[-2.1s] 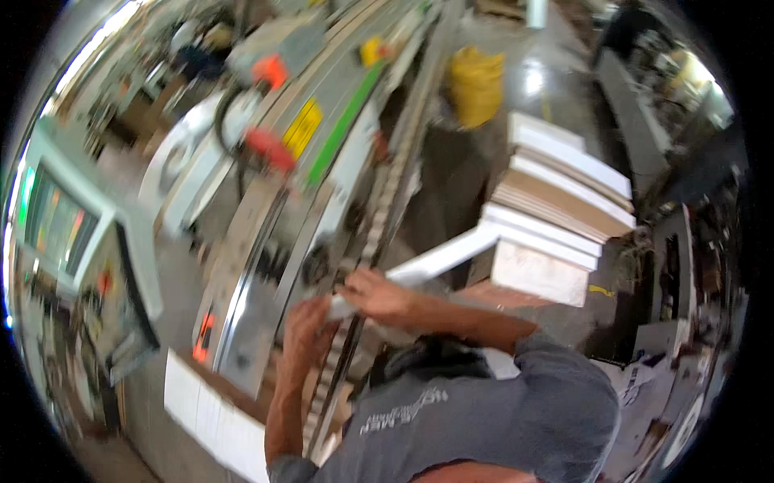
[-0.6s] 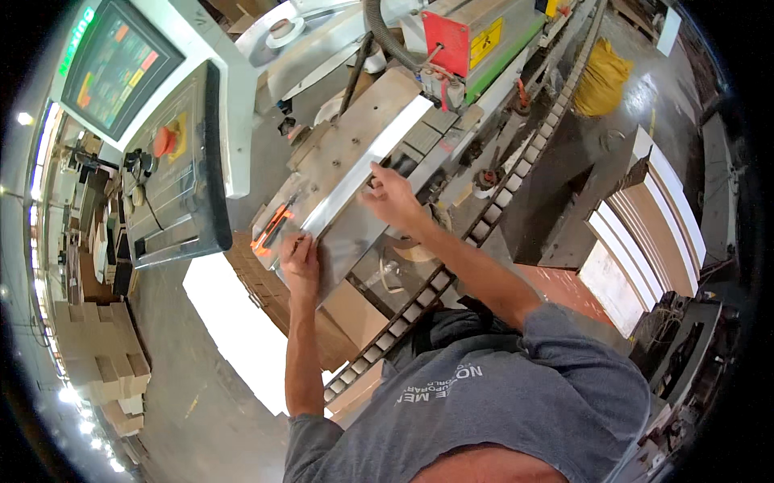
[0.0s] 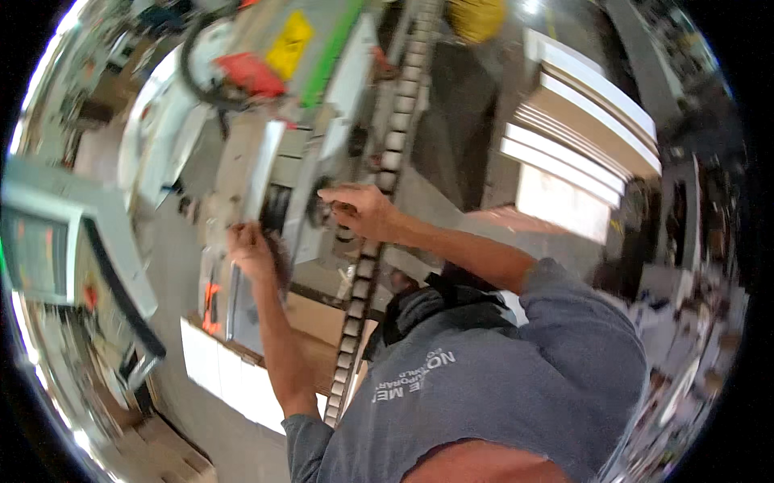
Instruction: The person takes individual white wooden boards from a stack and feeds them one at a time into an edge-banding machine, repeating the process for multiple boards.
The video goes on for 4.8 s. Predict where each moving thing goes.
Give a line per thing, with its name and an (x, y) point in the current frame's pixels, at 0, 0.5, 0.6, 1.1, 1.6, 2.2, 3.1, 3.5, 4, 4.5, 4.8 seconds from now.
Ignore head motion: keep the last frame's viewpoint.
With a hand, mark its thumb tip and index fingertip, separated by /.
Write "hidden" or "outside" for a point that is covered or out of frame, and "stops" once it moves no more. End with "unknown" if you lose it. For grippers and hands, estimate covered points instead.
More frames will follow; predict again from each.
narrow white wooden board: (562, 170) (567, 175) (566, 177) (480, 216) (277, 256) (244, 245) (256, 193) (265, 160) hidden hidden hidden
narrow white wooden board: (566, 156) (566, 156) (566, 156) (566, 156) (566, 156) (566, 156) (566, 156) (566, 156) (571, 157) (532, 183) (470, 217)
left hand: (255, 225)/(254, 222) (289, 194)/(283, 182) (296, 196)/(289, 183) (436, 233)/(442, 205) (277, 334)/(254, 328) (254, 322)/(241, 317) (253, 258)/(250, 254) (256, 213)/(254, 210) (299, 202)/(292, 191) (375, 217)/(374, 194) (375, 269)/(374, 239)
right hand: (340, 209)/(327, 189) (539, 178)/(541, 159) (540, 178)/(541, 159) (486, 233)/(476, 203) (311, 294)/(285, 281) (269, 267)/(257, 239) (275, 198)/(273, 165) (354, 209)/(341, 186) (547, 151)/(548, 133) (521, 193)/(515, 169) (406, 255)/(387, 232)

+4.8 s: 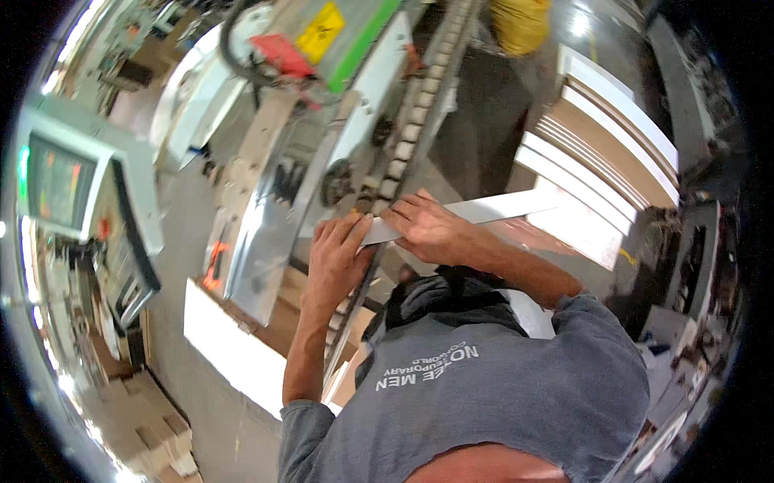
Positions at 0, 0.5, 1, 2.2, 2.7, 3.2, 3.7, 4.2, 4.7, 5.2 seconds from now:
narrow white wooden board: (466, 213) (257, 228) (250, 222) (278, 136) hidden hidden hidden hidden hidden hidden
narrow white wooden board: (583, 173) (583, 173) (583, 173) (583, 173) (582, 177) (526, 204) (328, 226) (251, 235) (248, 225) (257, 186)
left hand: (370, 251)/(371, 221) (260, 296)/(242, 287) (247, 294)/(236, 287) (269, 179)/(265, 176) (305, 181)/(301, 174) (403, 209)/(403, 184) (292, 303)/(273, 287) (259, 293)/(240, 288) (244, 296)/(238, 291) (252, 259)/(247, 255)
right hand: (402, 243)/(386, 217) (291, 246)/(280, 227) (268, 242)/(266, 213) (428, 181)/(423, 159) (559, 171)/(559, 152) (514, 211)/(505, 191) (318, 272)/(293, 253) (276, 253)/(269, 228) (269, 243)/(269, 214) (279, 195)/(282, 171)

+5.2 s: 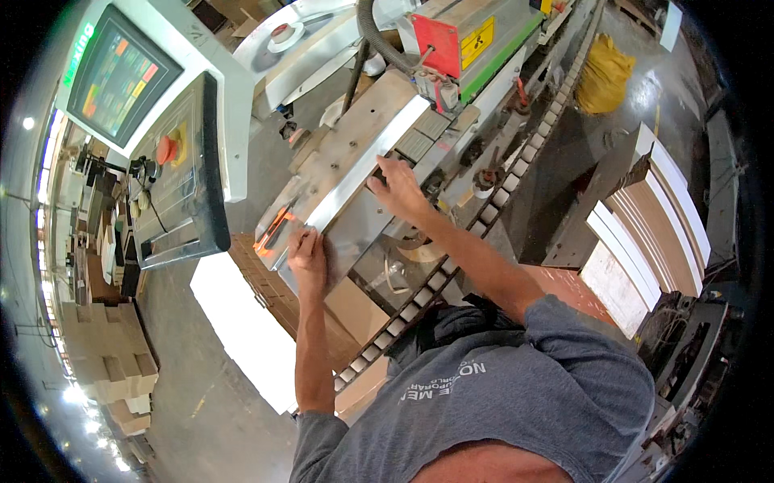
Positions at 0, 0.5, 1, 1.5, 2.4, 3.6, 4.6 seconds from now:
narrow white wooden board: (363, 165) (407, 129) hidden hidden hidden hidden hidden
narrow white wooden board: (623, 258) (623, 258) (625, 259) (591, 269) (335, 229) (355, 175) hidden
left hand: (317, 237)/(315, 231) (352, 176)/(352, 174) (401, 165)/(401, 156) (477, 225)/(484, 209) (316, 286)/(303, 276) (309, 246)/(306, 243) (405, 164)/(402, 152)
right hand: (370, 181)/(378, 158) (445, 196)/(444, 169) (597, 261)/(606, 237) (591, 276)/(592, 258) (356, 262)/(346, 236) (355, 203)/(363, 169) (601, 242)/(609, 225)

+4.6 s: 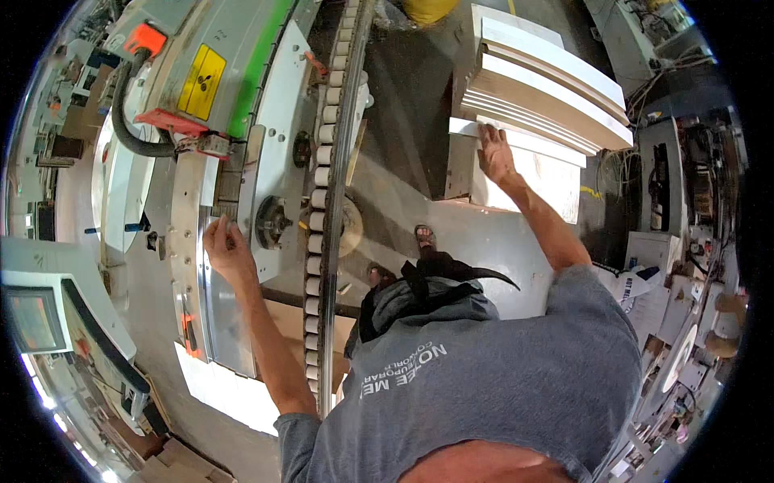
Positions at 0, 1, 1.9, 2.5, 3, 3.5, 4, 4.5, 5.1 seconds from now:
narrow white wooden board: (519, 140) (264, 300) (200, 290) (197, 245) (207, 192) hidden hidden hidden hidden
narrow white wooden board: (561, 92) (561, 92) (561, 92) (561, 92) (561, 92) (557, 94) (495, 162) (250, 293) (204, 285)
left hand: (230, 226)/(221, 218) (273, 343)/(247, 337) (228, 354)/(219, 352) (218, 306)/(213, 305) (211, 242)/(207, 239) (226, 226)/(219, 219) (309, 237)/(302, 211) (259, 361)/(238, 353) (230, 346)/(217, 346)
right hand: (481, 150)/(480, 128) (285, 319)/(251, 311) (226, 304)/(220, 272) (218, 244)/(215, 215) (312, 214)/(293, 192) (537, 92)/(538, 68) (453, 168)/(440, 153) (265, 340)/(239, 334) (227, 301)/(219, 274)

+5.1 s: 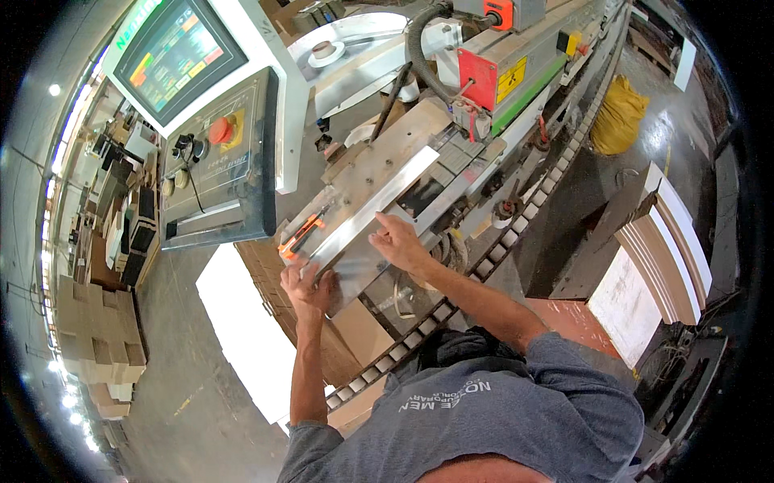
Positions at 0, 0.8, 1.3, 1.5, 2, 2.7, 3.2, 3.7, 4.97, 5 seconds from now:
narrow white wooden board: (370, 210) (404, 178) (422, 153) (436, 143) hidden hidden hidden hidden hidden hidden
narrow white wooden board: (682, 257) (682, 257) (682, 257) (682, 257) (676, 264) (529, 241) (366, 232) (362, 217) (433, 147) (436, 147)
left hand: (326, 276)/(318, 265) (352, 239)/(351, 234) (395, 184)/(396, 180) (409, 169)/(406, 164) (436, 185)/(437, 175) (415, 278)/(420, 250) (327, 291)/(315, 275) (310, 285)/(305, 277) (397, 174)/(396, 167) (402, 175)/(400, 168)
right hand: (371, 239)/(378, 214) (408, 188)/(419, 169) (501, 226)/(501, 205) (598, 237)/(602, 220) (661, 252)/(666, 238) (464, 269)/(455, 249) (373, 257)/(372, 234) (361, 245)/(369, 218) (611, 236)/(616, 219) (623, 239)/(629, 222)

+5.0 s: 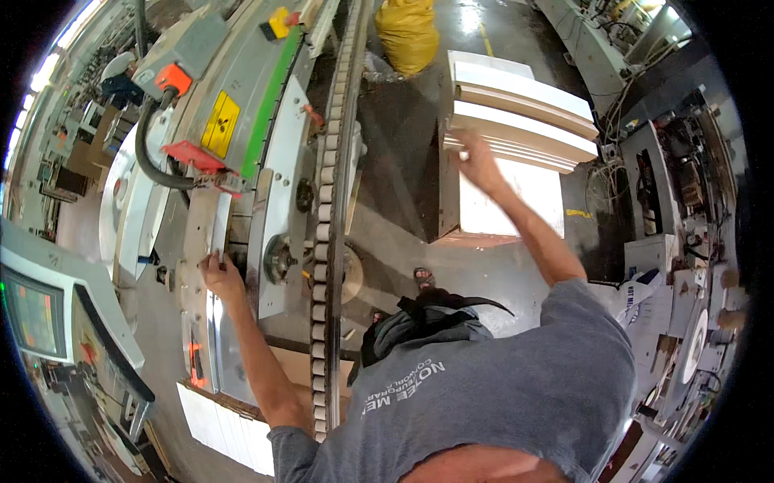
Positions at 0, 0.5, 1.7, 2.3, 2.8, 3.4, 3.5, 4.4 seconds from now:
narrow white wooden board: (527, 123) (531, 127) (220, 338) (217, 341) (216, 338) (207, 295) (195, 288) (209, 322)
narrow white wooden board: hidden hidden hidden (217, 326) (212, 322) (215, 282) (213, 280) (218, 231)
left hand: (223, 258)/(218, 253) (247, 260)/(241, 252) (256, 397)/(234, 392) (247, 402)/(229, 400) (250, 399)/(231, 399) (245, 364)/(225, 362) (243, 353)/(224, 352) (261, 389)/(245, 392)
right hand: (449, 154)/(445, 134) (519, 134)/(515, 114) (240, 366)/(232, 364) (244, 337)/(235, 317) (234, 337)/(225, 311) (238, 298)/(229, 283) (238, 286)/(227, 271) (249, 298)/(236, 278)

